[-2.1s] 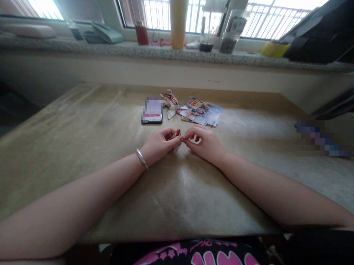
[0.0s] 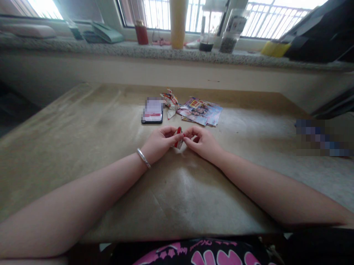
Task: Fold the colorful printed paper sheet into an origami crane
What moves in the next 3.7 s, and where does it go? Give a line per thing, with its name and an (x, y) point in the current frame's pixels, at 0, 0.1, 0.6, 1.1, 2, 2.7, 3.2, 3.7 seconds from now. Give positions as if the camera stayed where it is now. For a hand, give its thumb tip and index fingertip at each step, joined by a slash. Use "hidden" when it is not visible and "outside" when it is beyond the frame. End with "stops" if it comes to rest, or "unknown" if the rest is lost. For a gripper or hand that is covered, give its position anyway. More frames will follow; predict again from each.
small folded red and white printed paper: (180, 138) (180, 138) (180, 139) (179, 140) (183, 133) (184, 137) (184, 137) (184, 131)
left hand: (189, 136)/(182, 137) (189, 136)/(182, 137) (189, 137)/(182, 137) (188, 137)/(182, 139) (186, 137)/(183, 128) (183, 138)/(181, 135) (181, 138)/(176, 137) (182, 135)/(182, 131)
right hand: (183, 139)/(184, 139) (183, 139)/(184, 139) (184, 138)/(187, 139) (183, 140)/(186, 142) (183, 137)/(186, 139) (187, 132)/(188, 136) (185, 135)/(190, 138) (186, 130)/(186, 133)

